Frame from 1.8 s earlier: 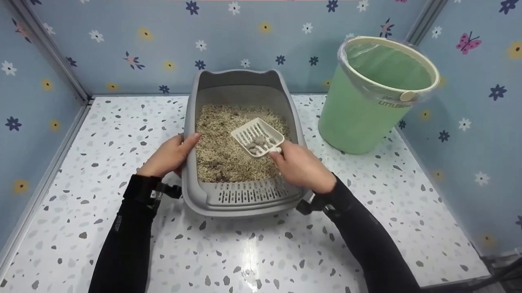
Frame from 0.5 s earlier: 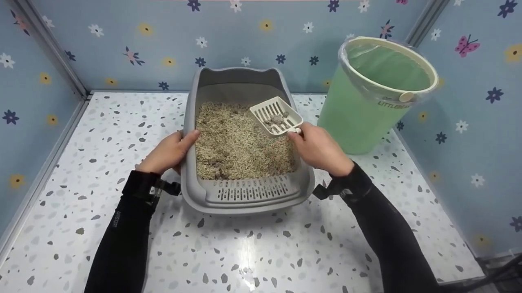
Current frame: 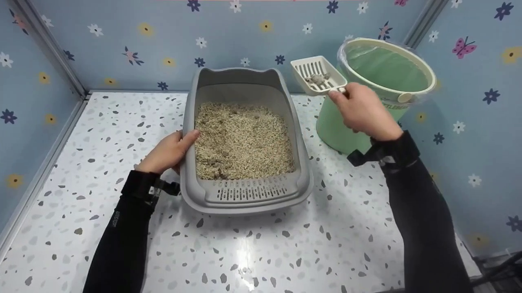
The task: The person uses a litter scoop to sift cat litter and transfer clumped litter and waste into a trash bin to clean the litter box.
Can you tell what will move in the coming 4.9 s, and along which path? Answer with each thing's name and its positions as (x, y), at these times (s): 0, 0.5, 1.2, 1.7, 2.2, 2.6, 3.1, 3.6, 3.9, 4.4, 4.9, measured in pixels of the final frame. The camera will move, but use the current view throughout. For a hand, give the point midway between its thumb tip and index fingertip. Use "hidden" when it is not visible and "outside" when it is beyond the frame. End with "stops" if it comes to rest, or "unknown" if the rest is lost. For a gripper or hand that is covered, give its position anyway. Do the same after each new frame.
white slotted litter scoop: (320, 77) (367, 54) (381, 59) (380, 59) (381, 56) (384, 48) (297, 75) (268, 105) (269, 113) (267, 117) (255, 110)
gray litter clumps: (318, 79) (367, 58) (381, 63) (377, 71) hidden hidden hidden hidden hidden hidden hidden
right hand: (326, 96) (367, 71) (377, 78) (391, 79) (393, 74) (387, 71) (309, 89) (285, 98) (274, 93) (266, 90) (259, 90)

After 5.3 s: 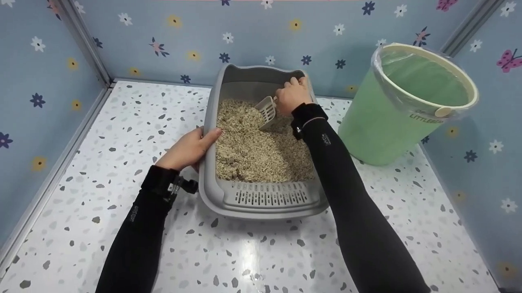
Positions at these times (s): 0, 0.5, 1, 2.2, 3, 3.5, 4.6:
white slotted litter scoop: (265, 112) (252, 117) (246, 120) (236, 115) (236, 113) (235, 113) (267, 105)
right hand: (273, 97) (259, 107) (253, 116) (251, 113) (250, 112) (249, 112) (283, 116)

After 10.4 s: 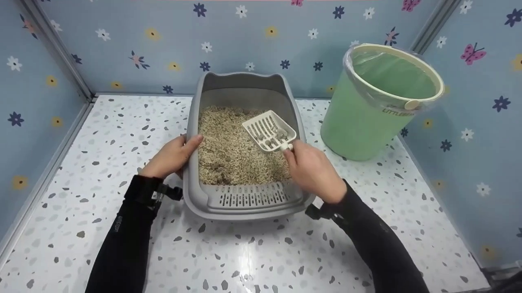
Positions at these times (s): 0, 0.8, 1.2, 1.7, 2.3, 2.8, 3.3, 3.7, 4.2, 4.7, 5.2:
white slotted litter scoop: (270, 133) (274, 120) (302, 92) (369, 55) (388, 61) (387, 64) (382, 64) (392, 58) (332, 63) (254, 117) (245, 135)
gray litter clumps: (277, 138) (278, 123) (305, 96) (370, 60) (390, 67) (381, 79) hidden hidden hidden hidden hidden
right hand: (280, 148) (282, 137) (312, 112) (371, 73) (386, 77) (391, 87) (393, 83) (397, 76) (341, 85) (266, 124) (258, 139)

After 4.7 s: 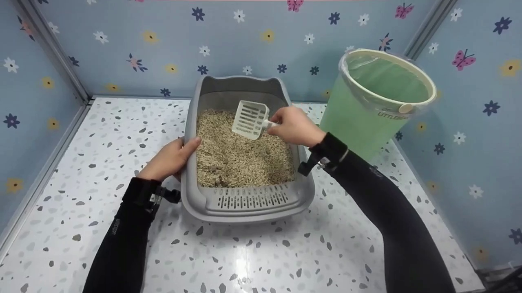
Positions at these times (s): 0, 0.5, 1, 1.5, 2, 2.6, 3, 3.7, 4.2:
white slotted litter scoop: (252, 120) (243, 137) (242, 137) (246, 138) stops
gray plastic litter box: (245, 150) (245, 150) (245, 150) (245, 150) (245, 150) (243, 150) (235, 151) (233, 152) (229, 152)
left hand: (193, 140) (193, 141) (193, 141) (193, 141) (179, 152) (188, 171) (172, 152) (161, 167) (148, 164)
right hand: (264, 127) (256, 142) (256, 148) (255, 136) (287, 110) (284, 125) (284, 136) (289, 123) (296, 117)

